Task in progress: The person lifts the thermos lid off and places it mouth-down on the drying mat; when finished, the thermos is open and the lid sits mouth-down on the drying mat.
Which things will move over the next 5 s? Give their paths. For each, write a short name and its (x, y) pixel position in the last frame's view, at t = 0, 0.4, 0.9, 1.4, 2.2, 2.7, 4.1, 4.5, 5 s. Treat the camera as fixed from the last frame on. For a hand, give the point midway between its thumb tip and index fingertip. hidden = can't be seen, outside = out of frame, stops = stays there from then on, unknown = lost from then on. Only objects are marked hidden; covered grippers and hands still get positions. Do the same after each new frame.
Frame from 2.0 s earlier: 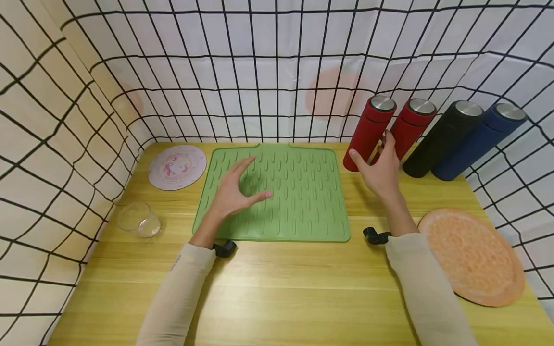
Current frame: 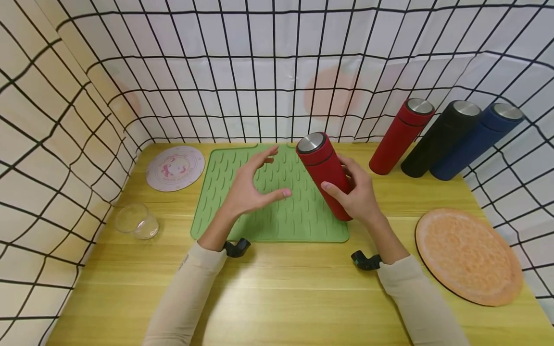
red thermos body: (330, 183) (320, 194) (315, 204) (317, 207) (317, 191) (318, 196) (318, 188) stops
red thermos lid with steel top: (313, 148) (293, 168) (279, 186) (284, 185) (281, 175) (281, 179) (280, 174) stops
left hand: (288, 166) (292, 169) (297, 182) (293, 182) (290, 171) (288, 178) (284, 172) stops
right hand: (332, 169) (316, 182) (304, 197) (306, 202) (307, 189) (313, 194) (313, 188) stops

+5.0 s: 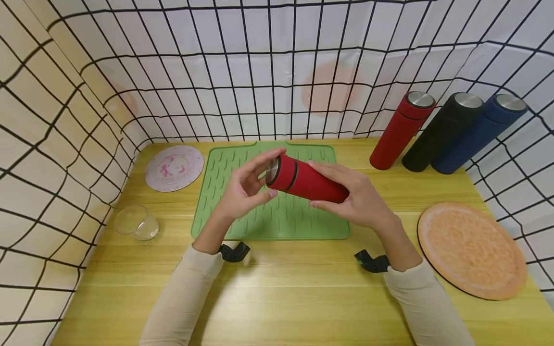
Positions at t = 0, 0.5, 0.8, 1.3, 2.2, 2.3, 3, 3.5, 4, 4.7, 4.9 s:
red thermos body: (321, 186) (320, 183) (319, 182) (324, 182) (324, 184) (324, 184) (332, 171) (353, 148) (360, 137) stops
red thermos lid with steel top: (280, 172) (280, 170) (278, 169) (282, 169) (282, 172) (281, 172) (270, 164) (248, 171) (224, 181) (213, 186) (213, 186)
left hand: (284, 171) (284, 170) (282, 168) (283, 170) (285, 170) (285, 170) (271, 163) (252, 168) (232, 177) (220, 183) (220, 183)
right hand: (315, 185) (314, 183) (313, 183) (318, 183) (318, 185) (318, 185) (333, 172) (356, 142) (364, 128) stops

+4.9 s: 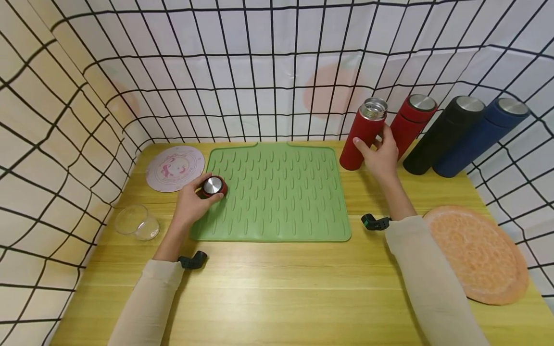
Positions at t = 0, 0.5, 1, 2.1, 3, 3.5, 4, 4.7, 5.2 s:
red thermos body: (405, 131) (405, 131) (405, 131) (398, 139) (400, 145) (388, 158) (356, 174) (318, 195) (320, 202)
red thermos lid with steel top: (420, 107) (420, 107) (420, 107) (420, 107) (419, 112) (395, 117) (338, 133) (281, 172) (281, 180)
left hand: (221, 183) (223, 183) (225, 181) (242, 176) (265, 176) (271, 174) (285, 169) (289, 169) (292, 175)
right hand: (369, 128) (379, 136) (401, 135) (408, 130) (403, 135) (388, 145) (351, 157) (308, 186) (308, 192)

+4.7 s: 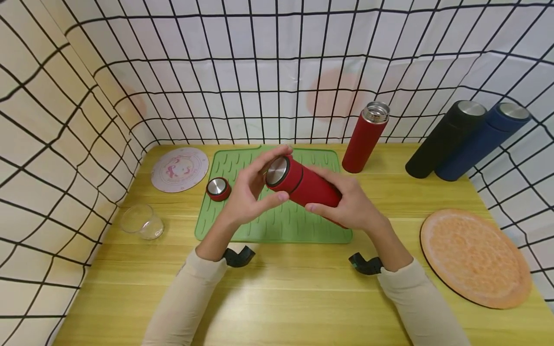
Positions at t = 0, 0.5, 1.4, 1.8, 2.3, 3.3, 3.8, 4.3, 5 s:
left hand: (291, 170) (294, 176) (289, 169) (286, 177) (283, 162) (283, 174) (283, 172) stops

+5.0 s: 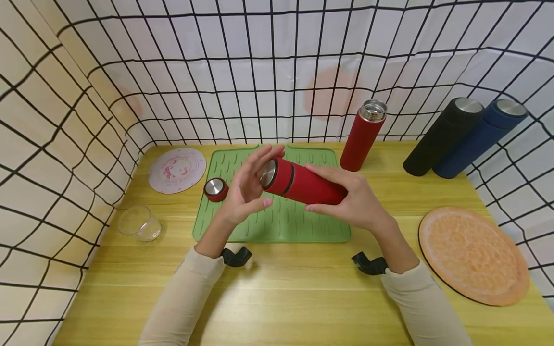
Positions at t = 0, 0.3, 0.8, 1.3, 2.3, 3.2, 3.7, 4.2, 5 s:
red thermos body: (318, 188) (318, 189) (319, 189) (320, 189) (319, 185) (359, 163) (398, 145) (407, 138) (398, 136)
red thermos lid with steel top: (276, 176) (277, 177) (277, 177) (278, 178) (281, 173) (259, 170) (250, 175) (248, 184) (246, 188)
left hand: (276, 171) (277, 170) (282, 174) (282, 176) (277, 171) (262, 167) (256, 173) (256, 181) (255, 183)
right hand: (312, 189) (312, 189) (313, 189) (313, 189) (315, 187) (359, 159) (399, 139) (413, 129) (404, 125)

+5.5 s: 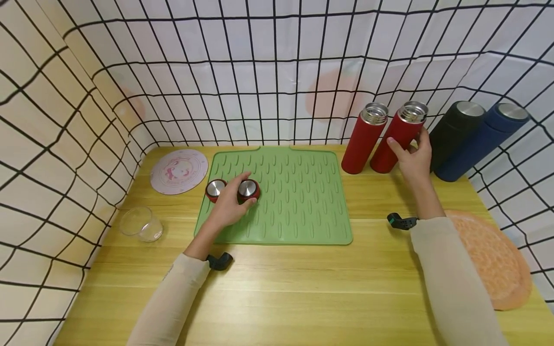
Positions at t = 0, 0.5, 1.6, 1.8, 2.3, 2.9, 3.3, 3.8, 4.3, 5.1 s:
black thermos: (451, 134) (451, 134) (451, 134) (451, 134) (451, 134) (446, 139) (440, 145) (406, 158) (349, 174) (323, 194)
left hand: (257, 186) (258, 185) (270, 183) (272, 183) (281, 181) (291, 180) (294, 179) (298, 175) (305, 171) (311, 177)
right hand: (404, 128) (408, 134) (444, 143) (451, 144) (454, 142) (444, 135) (438, 141) (402, 155) (353, 171) (325, 193)

